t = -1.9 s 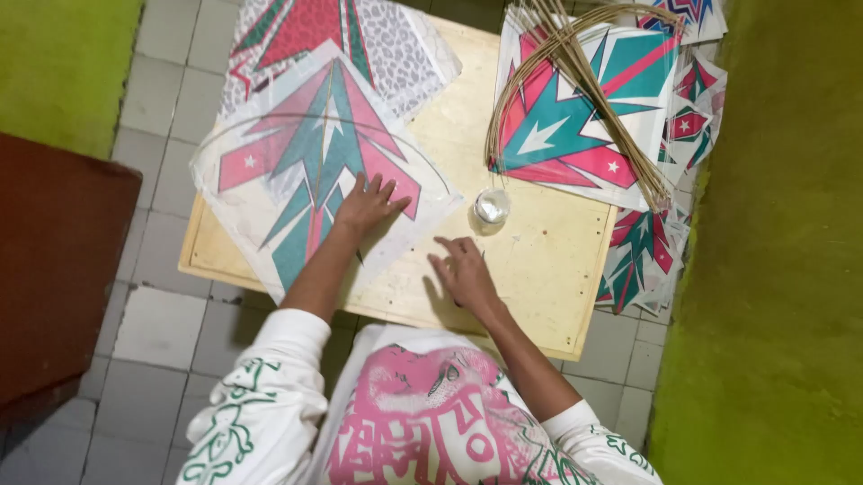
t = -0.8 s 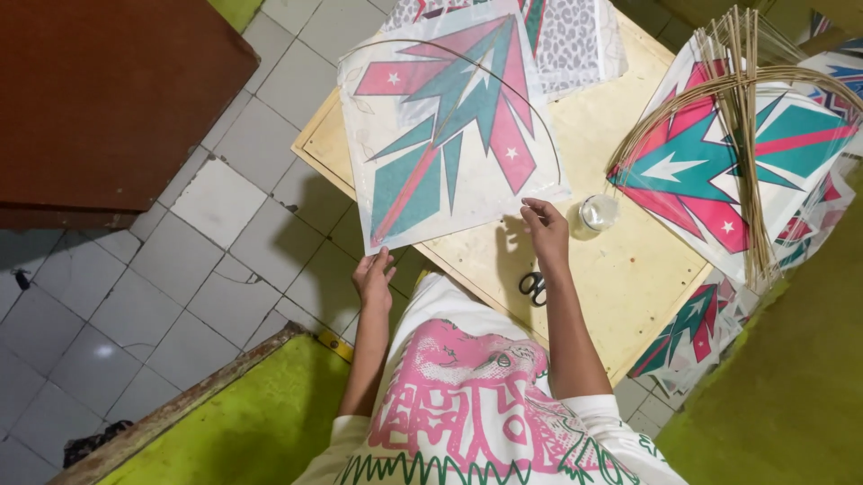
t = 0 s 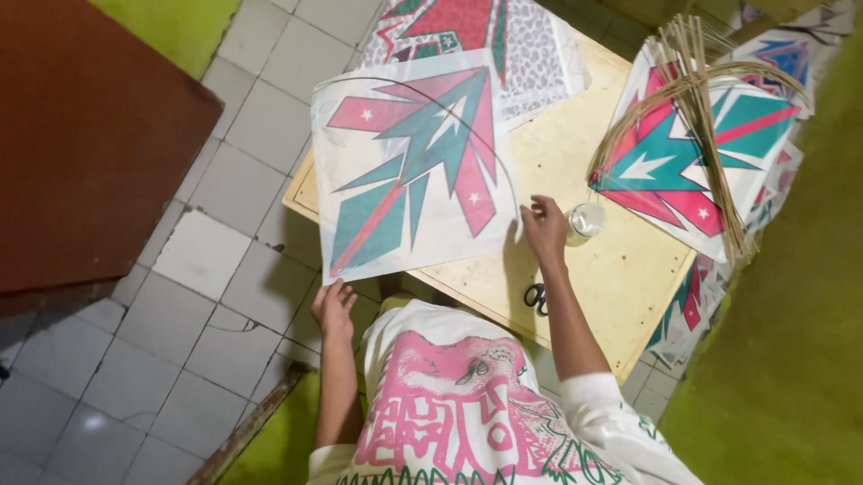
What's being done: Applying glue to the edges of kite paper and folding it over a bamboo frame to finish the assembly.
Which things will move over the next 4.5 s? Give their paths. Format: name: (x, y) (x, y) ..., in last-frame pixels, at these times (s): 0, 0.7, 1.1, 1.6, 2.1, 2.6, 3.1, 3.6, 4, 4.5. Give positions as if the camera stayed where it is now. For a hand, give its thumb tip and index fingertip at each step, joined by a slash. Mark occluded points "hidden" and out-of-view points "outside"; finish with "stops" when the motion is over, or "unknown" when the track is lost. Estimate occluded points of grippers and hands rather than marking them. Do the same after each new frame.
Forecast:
translucent teal and pink paper kite with bamboo frame: (411, 162) (397, 170) (399, 169) (397, 169) (396, 175) (396, 171) (427, 165) (469, 120) stops
left hand: (342, 280)/(336, 281) (299, 254)/(301, 257) (297, 253)/(295, 252) (300, 253)/(297, 251) (301, 257)/(302, 258) (300, 251)/(299, 254) (301, 181)/(290, 186) (364, 136)/(342, 125) (446, 221)/(446, 217) (435, 234)/(443, 221)
right hand: (521, 210)/(532, 198) (493, 205)/(504, 193) (496, 208)/(506, 197) (494, 136)/(506, 123) (491, 89)/(499, 52) (494, 80)/(507, 58) (569, 134)/(581, 117) (616, 184)/(630, 167) (576, 230)/(588, 225) (576, 226)/(591, 225)

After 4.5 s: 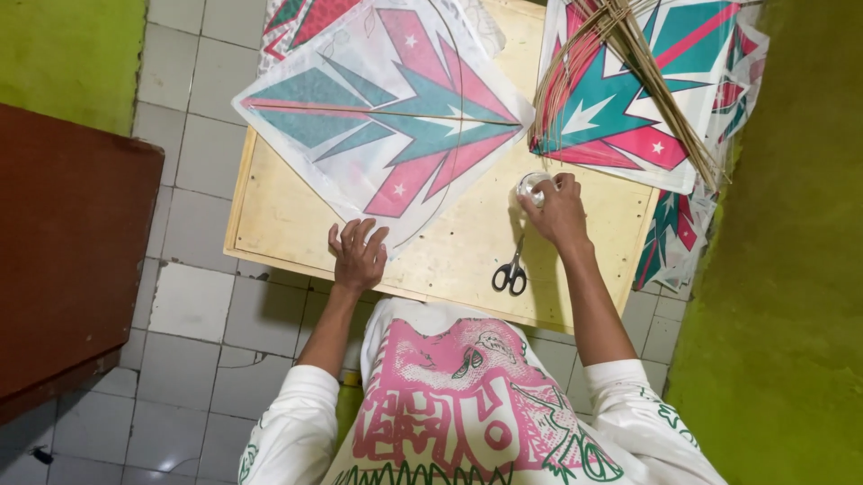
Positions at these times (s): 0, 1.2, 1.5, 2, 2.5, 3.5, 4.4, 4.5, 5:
left hand: (381, 245)/(386, 230) (379, 276)/(386, 263) (380, 279)/(389, 263) (383, 278)/(383, 264) stops
right hand: (520, 199)/(537, 193) (403, 263)/(402, 239) (398, 264)/(398, 242) (397, 266)/(394, 245) (397, 264)/(398, 244) (395, 257)/(397, 244) (399, 258)/(402, 243) (405, 250)/(411, 237) (520, 213)/(544, 203)

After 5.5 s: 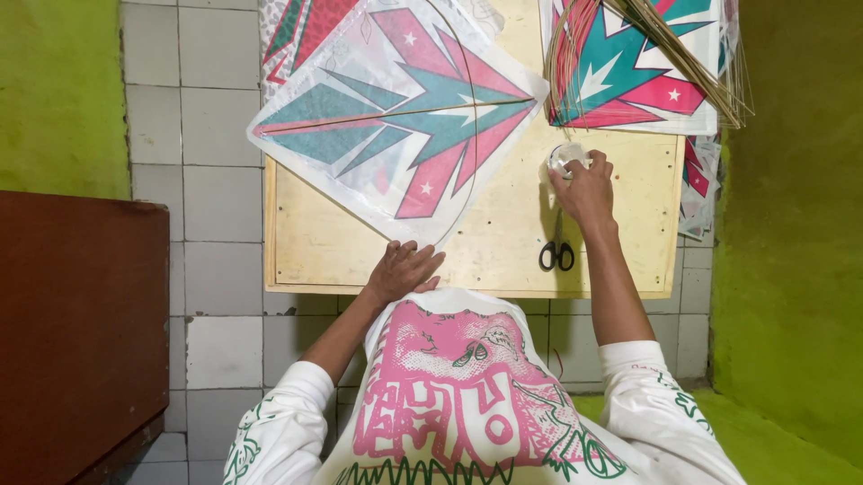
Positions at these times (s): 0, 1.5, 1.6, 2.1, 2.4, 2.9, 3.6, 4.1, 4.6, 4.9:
left hand: (439, 276)/(440, 257) (442, 250)/(441, 240) (442, 250)/(442, 240) (444, 250)/(442, 242) (444, 251)/(442, 241) (443, 251)/(442, 242) (444, 252)/(443, 243) (446, 253)/(445, 243) (446, 233)/(438, 237) (450, 229)/(439, 234)
right hand: (549, 171)/(568, 169) (457, 237)/(453, 220) (457, 237)/(451, 222) (458, 235)/(455, 220) (460, 234)/(453, 218) (462, 223)/(449, 215) (466, 230)/(459, 218) (465, 232)/(461, 222) (555, 186)/(573, 167) (549, 180)/(561, 172)

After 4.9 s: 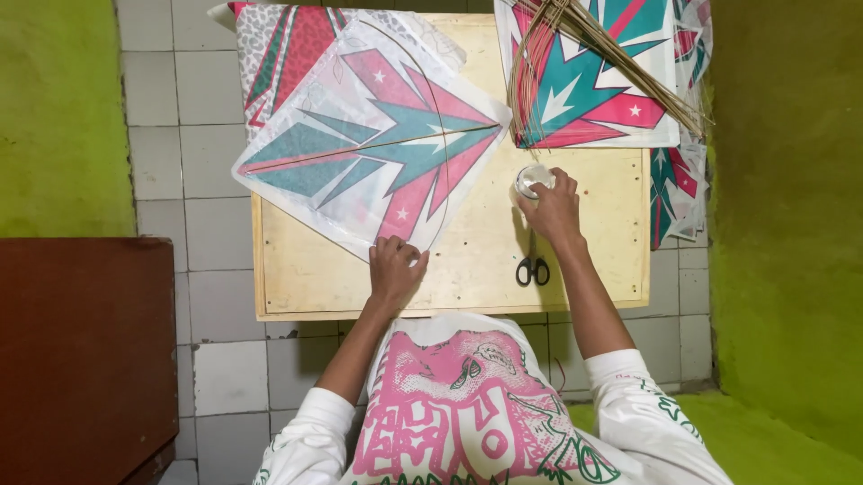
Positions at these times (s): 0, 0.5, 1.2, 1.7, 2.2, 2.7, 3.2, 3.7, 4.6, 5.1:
left hand: (425, 253)/(417, 258) (425, 215)/(438, 203) (432, 211)/(450, 204) (433, 223)/(449, 204) (423, 259)/(454, 205) stops
right hand: (519, 200)/(531, 191) (508, 211)/(523, 199) (447, 249)/(443, 228) (445, 255)/(439, 237) (449, 245)/(448, 228) (450, 245)/(449, 227) (449, 235)/(445, 219) (451, 235)/(447, 223) (437, 252)/(443, 239) (531, 197)/(548, 186)

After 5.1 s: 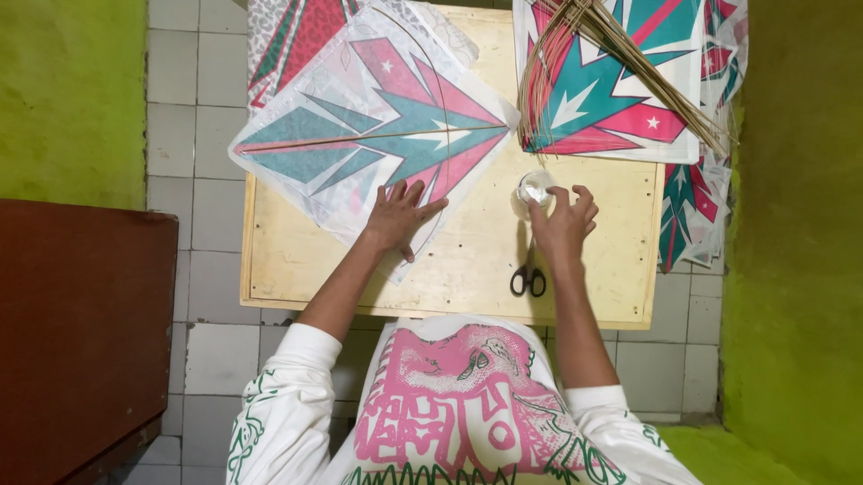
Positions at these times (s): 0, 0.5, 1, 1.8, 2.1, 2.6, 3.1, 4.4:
right hand: (531, 203)/(550, 194) (522, 200)/(534, 199) (447, 240)/(448, 221) (444, 232)/(448, 215) (448, 229)/(446, 219) (435, 244)/(440, 225) (447, 230)/(450, 212) (520, 205)/(537, 197)

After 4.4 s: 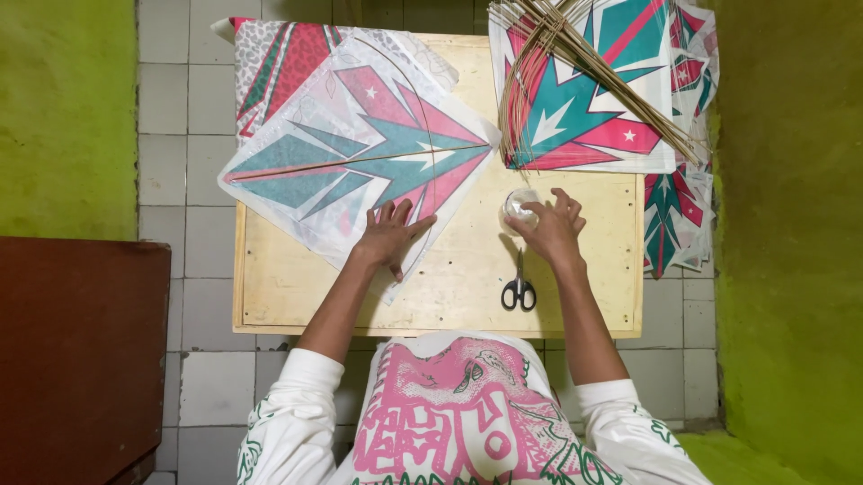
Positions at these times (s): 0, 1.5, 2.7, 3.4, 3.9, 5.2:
left hand: (397, 282)/(434, 221) (400, 251)/(410, 198) (401, 253)/(411, 198) (401, 253)/(410, 198) (401, 252)/(410, 198) (389, 251)/(405, 197)
right hand: (506, 219)/(523, 210) (437, 247)/(439, 227) (440, 238)/(443, 221) (431, 255)/(433, 232) (435, 251)/(439, 227) (507, 221)/(520, 222)

